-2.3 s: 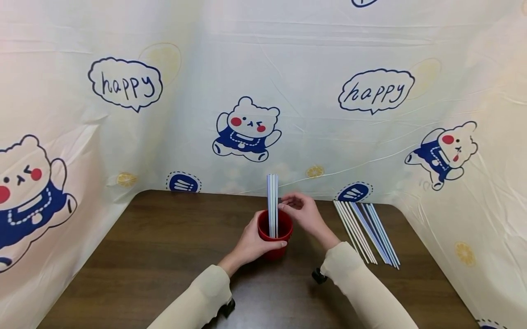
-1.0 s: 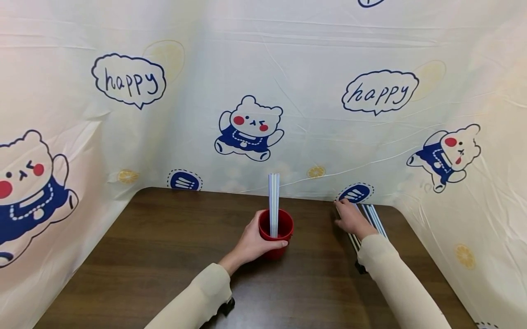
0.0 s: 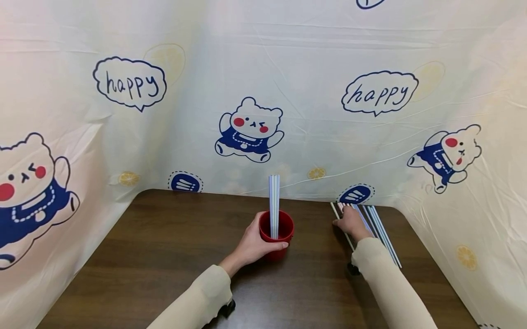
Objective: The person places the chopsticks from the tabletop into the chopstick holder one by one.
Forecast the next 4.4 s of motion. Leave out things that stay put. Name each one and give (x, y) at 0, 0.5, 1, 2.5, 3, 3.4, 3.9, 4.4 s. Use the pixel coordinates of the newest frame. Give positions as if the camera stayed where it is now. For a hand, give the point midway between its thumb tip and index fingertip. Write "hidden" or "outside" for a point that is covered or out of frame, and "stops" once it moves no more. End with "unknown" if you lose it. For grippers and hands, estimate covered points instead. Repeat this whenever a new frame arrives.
pale green chopstick: (345, 230) (334, 235) (328, 238) (315, 185) (298, 197) (289, 203) (285, 207) (284, 207)
right hand: (332, 219) (330, 225) (322, 228) (312, 174) (293, 188) (282, 199) (277, 203) (276, 205)

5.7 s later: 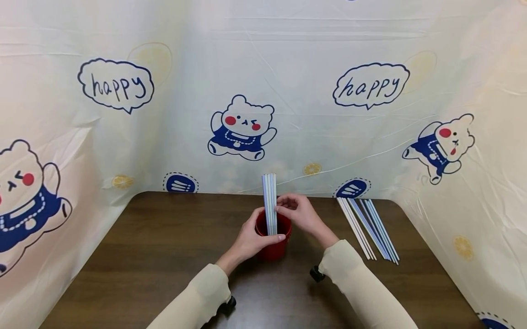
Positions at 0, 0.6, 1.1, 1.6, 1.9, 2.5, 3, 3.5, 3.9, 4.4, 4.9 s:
pale pink chopstick: (352, 229) (352, 229) (352, 229) (352, 229) (351, 228) (347, 226) (337, 230) (325, 230) (321, 228) (314, 207) (305, 182)
right hand: (269, 205) (301, 191) (326, 199) (336, 212) (336, 213) (332, 215) (329, 216) (320, 221) (314, 219) (309, 196) (301, 172)

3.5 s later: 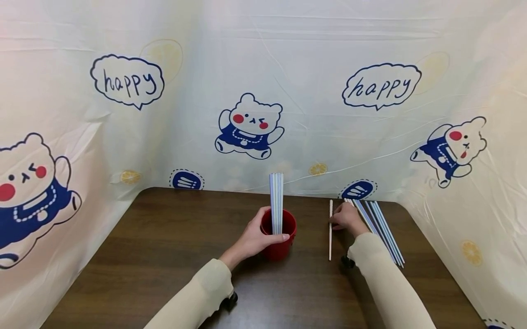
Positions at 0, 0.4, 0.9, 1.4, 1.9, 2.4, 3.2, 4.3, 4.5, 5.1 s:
pale pink chopstick: (331, 230) (326, 229) (320, 207) (313, 182) (297, 192) (288, 200) (284, 205) stops
right hand: (325, 221) (319, 219) (315, 197) (308, 172) (292, 184) (279, 199) (278, 204) (319, 197) (332, 204) (342, 216)

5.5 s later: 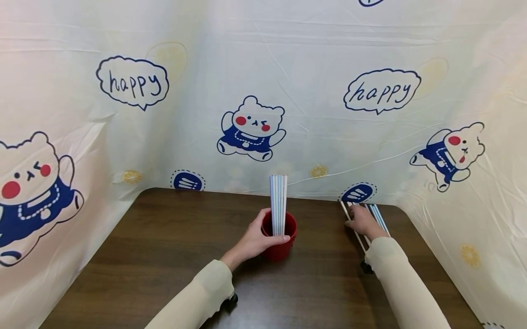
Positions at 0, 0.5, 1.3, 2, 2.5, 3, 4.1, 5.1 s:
pale pink chopstick: (356, 231) (347, 232) (332, 234) (319, 212) (319, 186) (306, 188) (288, 206) (288, 207)
right hand: (340, 219) (339, 218) (325, 222) (316, 200) (316, 175) (302, 179) (280, 207) (281, 211)

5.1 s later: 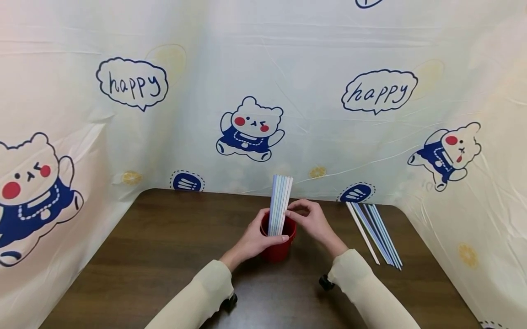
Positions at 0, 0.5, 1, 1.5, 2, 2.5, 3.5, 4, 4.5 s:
pale pink chopstick: (361, 234) (362, 234) (362, 234) (362, 234) (360, 232) (354, 232) (334, 238) (321, 225) (319, 193)
right hand: (280, 211) (304, 192) (325, 201) (340, 215) (343, 219) (342, 219) (328, 227) (317, 213) (317, 182)

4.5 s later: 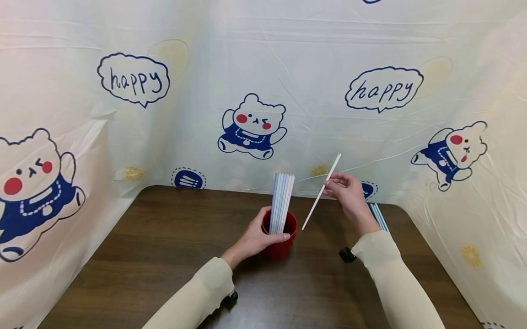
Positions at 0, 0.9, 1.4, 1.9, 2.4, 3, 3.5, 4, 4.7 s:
pale pink chopstick: (321, 192) (297, 198) (291, 204) stops
cream chopstick: hidden (366, 232) (366, 232) (366, 232) (366, 232) (366, 232) (366, 232) (364, 231) (347, 231)
right hand: (319, 180) (291, 193) (283, 204) (283, 204) (302, 194) (328, 199) (344, 211) (346, 220) (343, 222)

